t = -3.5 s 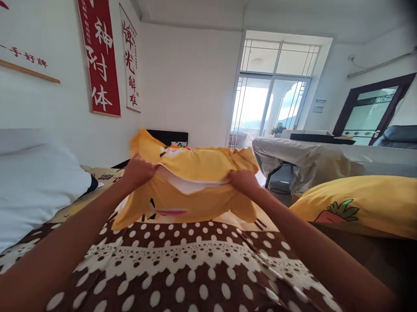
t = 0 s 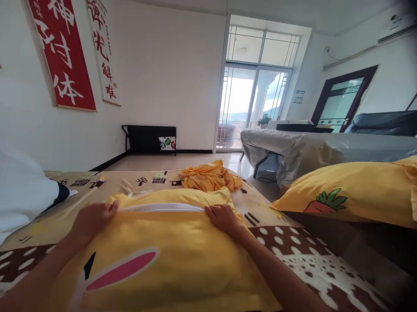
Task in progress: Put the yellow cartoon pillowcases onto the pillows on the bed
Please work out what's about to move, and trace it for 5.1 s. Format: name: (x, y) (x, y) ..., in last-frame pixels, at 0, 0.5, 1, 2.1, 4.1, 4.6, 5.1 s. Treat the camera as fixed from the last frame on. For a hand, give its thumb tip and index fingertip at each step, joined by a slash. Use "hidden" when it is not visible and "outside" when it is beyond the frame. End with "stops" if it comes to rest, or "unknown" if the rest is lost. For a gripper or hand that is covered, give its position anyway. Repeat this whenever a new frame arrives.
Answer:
yellow rabbit pillowcase: (168, 250) (166, 254) (170, 248) (177, 221) (170, 212) stops
white pillow insert: (164, 208) (166, 216) (173, 204) (155, 215) (157, 225) stops
left hand: (114, 200)/(107, 211) (122, 219)/(115, 236) (171, 191)/(170, 199) (223, 219)/(218, 223) unknown
right hand: (206, 205)/(211, 216) (206, 214)/(209, 225) (200, 198)/(204, 205) (213, 212)/(210, 211) (234, 200)/(226, 196) (231, 199)/(223, 194) (234, 201)/(226, 197)

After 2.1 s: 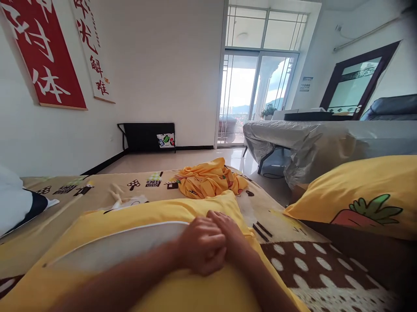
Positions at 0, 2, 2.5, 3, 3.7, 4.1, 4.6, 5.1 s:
yellow rabbit pillowcase: (160, 251) (153, 234) stops
white pillow insert: (127, 245) (134, 255) (133, 255) (133, 258) (130, 259) stops
right hand: (212, 232)/(208, 229) (238, 214)/(228, 207) (234, 212)/(224, 203) (239, 214)/(228, 207) (234, 214)/(224, 203) (238, 214)/(227, 204) (235, 215)/(224, 202) (239, 216)/(227, 206)

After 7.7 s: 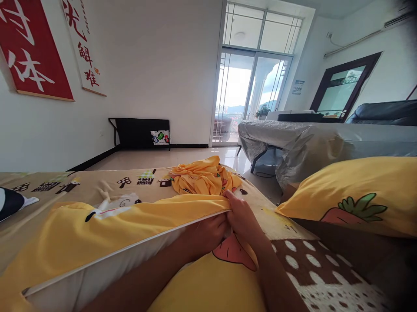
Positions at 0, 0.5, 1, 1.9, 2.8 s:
left hand: (226, 229)/(231, 224) (226, 229)/(230, 223) (225, 226)/(229, 214) (215, 223)/(224, 223) (221, 227)/(227, 217)

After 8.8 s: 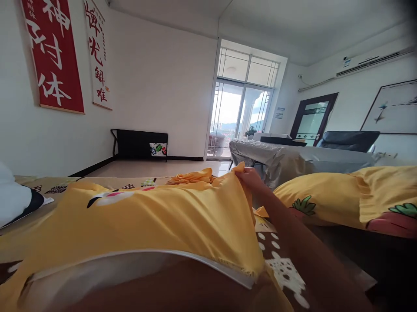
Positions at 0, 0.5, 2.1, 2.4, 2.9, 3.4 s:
yellow rabbit pillowcase: (150, 234) (125, 248) (101, 227) (55, 270) (79, 267) (88, 252)
white pillow insert: (124, 268) outside outside outside outside outside
right hand: (232, 170)/(238, 177) (253, 139)/(247, 141) (227, 140)/(229, 152) (227, 113)/(223, 134) (205, 240)/(194, 215) (206, 231)/(199, 217)

